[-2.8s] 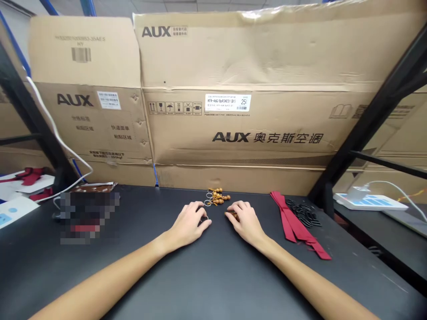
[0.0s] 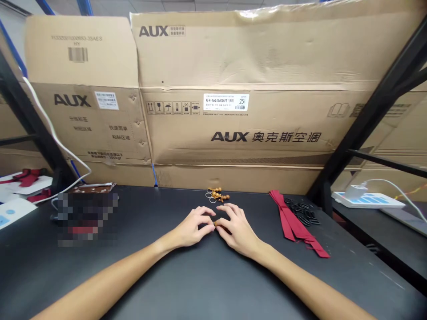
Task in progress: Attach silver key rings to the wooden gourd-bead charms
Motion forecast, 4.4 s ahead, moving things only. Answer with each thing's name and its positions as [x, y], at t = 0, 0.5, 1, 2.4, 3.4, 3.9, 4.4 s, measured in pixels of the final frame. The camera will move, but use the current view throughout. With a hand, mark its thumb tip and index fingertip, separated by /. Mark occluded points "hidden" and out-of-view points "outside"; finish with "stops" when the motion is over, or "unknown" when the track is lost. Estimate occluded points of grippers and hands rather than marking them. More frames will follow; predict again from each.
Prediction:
left hand: [214, 227]/[214, 233] [213, 226]/[212, 232] [216, 237]/[214, 234] [216, 233]/[213, 235] [215, 236]/[213, 238] [215, 231]/[216, 236] [214, 230]/[211, 230]
right hand: [219, 226]/[216, 227] [218, 226]/[216, 225] [219, 226]/[216, 227] [218, 228]/[215, 227] [220, 223]/[218, 223] [222, 221]/[219, 220] [221, 220]/[219, 219]

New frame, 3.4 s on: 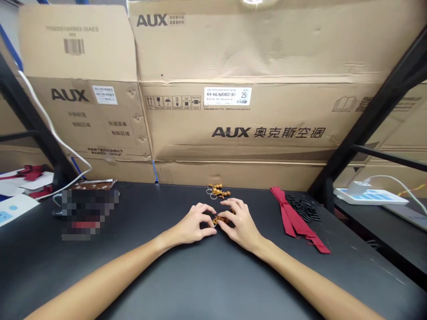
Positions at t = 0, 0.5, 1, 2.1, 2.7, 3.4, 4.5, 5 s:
wooden gourd-bead charm: [220, 220] [221, 217] [223, 216] [226, 211] [229, 206] hidden hidden [239, 200]
wooden gourd-bead charm: [225, 194] [225, 194] [225, 194] [225, 194] [225, 194] [225, 194] [220, 219] [218, 219]
silver key ring: [213, 196] [213, 196] [213, 196] [213, 196] [213, 196] [213, 196] [216, 222] [215, 221]
left hand: [216, 231]/[213, 233] [215, 227]/[217, 232] [215, 225]/[211, 226] [212, 226]/[213, 227] [197, 206]/[200, 207] [199, 208]/[199, 201] [216, 228]/[215, 228] [215, 227]/[214, 226]
right hand: [220, 219]/[218, 218] [222, 217]/[220, 216] [222, 216]/[220, 214] [227, 212]/[224, 209] [234, 205]/[227, 203] [231, 207]/[227, 201] [227, 218]/[218, 211] [223, 220]/[222, 224]

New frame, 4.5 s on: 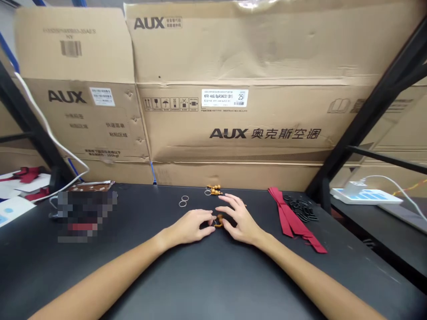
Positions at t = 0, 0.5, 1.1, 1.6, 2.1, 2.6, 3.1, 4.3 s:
wooden gourd-bead charm: [219, 220] [217, 220] [216, 220] [216, 219] [216, 220] [216, 220] [216, 220] [231, 213]
silver key ring: [214, 223] [214, 222] hidden hidden hidden hidden hidden [198, 209]
left hand: [215, 229]/[213, 229] [214, 228]/[213, 227] [213, 226]/[214, 228] [213, 225]/[213, 227] [213, 226]/[214, 227] [213, 225]/[214, 226] [212, 222]/[213, 226] [201, 211]/[200, 213]
right hand: [225, 219]/[216, 212] [222, 221]/[220, 225] [221, 220]/[221, 224] [221, 220]/[221, 222] [220, 220]/[220, 223] [220, 221]/[219, 224] [221, 220]/[220, 223] [223, 213]/[223, 207]

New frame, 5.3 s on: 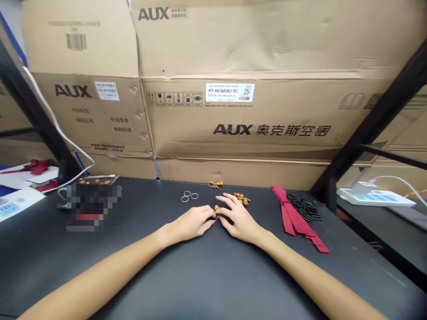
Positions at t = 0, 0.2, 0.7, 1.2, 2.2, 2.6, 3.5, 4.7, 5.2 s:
wooden gourd-bead charm: [217, 209] [219, 211] [226, 217] [224, 218] [222, 217] [223, 212] hidden hidden [232, 198]
wooden gourd-bead charm: [217, 184] [217, 184] [217, 184] [217, 184] [217, 184] [217, 184] [220, 197] [215, 220] [216, 222]
silver key ring: [214, 213] [215, 218] [215, 220] [215, 218] [215, 216] [210, 212] hidden [202, 200] [202, 200]
left hand: [214, 222]/[218, 222] [213, 220]/[218, 220] [215, 221]/[215, 224] [214, 222]/[215, 225] [213, 219]/[215, 223] [210, 215]/[209, 218] [225, 217]/[222, 206] [214, 223]/[214, 228] [214, 225]/[215, 230]
right hand: [223, 217]/[216, 214] [221, 217]/[220, 219] [221, 216]/[221, 221] [220, 216]/[220, 221] [220, 215]/[220, 220] [224, 211]/[223, 213] [228, 206]/[224, 201] [220, 218]/[220, 222] [220, 219]/[220, 225]

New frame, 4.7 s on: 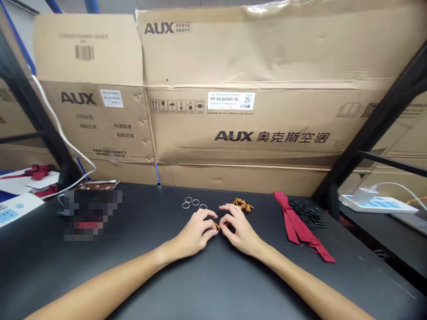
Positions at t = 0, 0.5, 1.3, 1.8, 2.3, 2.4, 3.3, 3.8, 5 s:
wooden gourd-bead charm: hidden [234, 204] [234, 204] [234, 204] [231, 201] [231, 200] [228, 196] stops
wooden gourd-bead charm: [218, 227] [218, 229] [219, 226] [217, 227] [224, 222] [227, 216] [228, 210] [227, 208] [232, 201]
silver key ring: [188, 200] [188, 200] [188, 200] [188, 200] [188, 200] [188, 200] [181, 194] [178, 191] [176, 190]
silver key ring: hidden hidden hidden [216, 230] [211, 223] [205, 215] [192, 205] hidden [176, 202]
left hand: [216, 230]/[216, 235] [216, 232]/[217, 237] [216, 231]/[217, 237] [217, 233]/[217, 238] [211, 226]/[211, 229] [206, 218]/[207, 219] [192, 208]/[196, 199] [193, 210]/[198, 201] [208, 226]/[210, 208]
right hand: [222, 224]/[222, 228] [222, 225]/[222, 231] [223, 223]/[222, 228] [220, 226]/[221, 233] [227, 218]/[225, 221] [228, 215]/[227, 212] [226, 210]/[223, 199] [230, 209]/[225, 200] [216, 234]/[213, 212]

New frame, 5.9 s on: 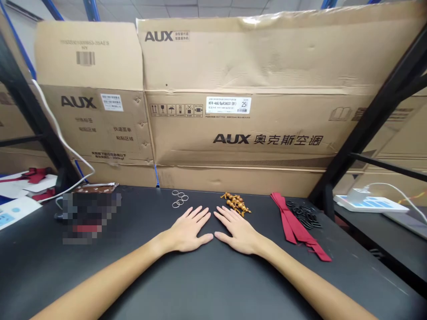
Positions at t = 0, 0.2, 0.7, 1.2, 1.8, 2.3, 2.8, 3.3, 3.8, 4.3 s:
wooden gourd-bead charm: [231, 204] [231, 204] [231, 204] [231, 204] [231, 204] [231, 204] [231, 204] [230, 208] [228, 210] [228, 214]
silver key ring: [179, 202] [179, 202] [181, 204] [188, 207] stops
silver key ring: [175, 204] [175, 204] [175, 207] [188, 212] [205, 219] [207, 218] stops
left hand: [211, 237]/[212, 214] [212, 233]/[211, 212] [209, 226]/[205, 210] [217, 238]/[221, 221] [203, 222]/[208, 216] [205, 222]/[211, 217] [205, 223]/[210, 216] [205, 223]/[210, 216] [206, 224]/[210, 217] [206, 224]/[209, 222]
right hand: [216, 234]/[214, 212] [216, 235]/[214, 212] [216, 235]/[214, 213] [217, 235]/[214, 213] [217, 234]/[215, 215] [220, 228]/[217, 216] [245, 214]/[240, 209] [240, 219]/[229, 209] [232, 217]/[227, 216] [228, 221]/[229, 221]

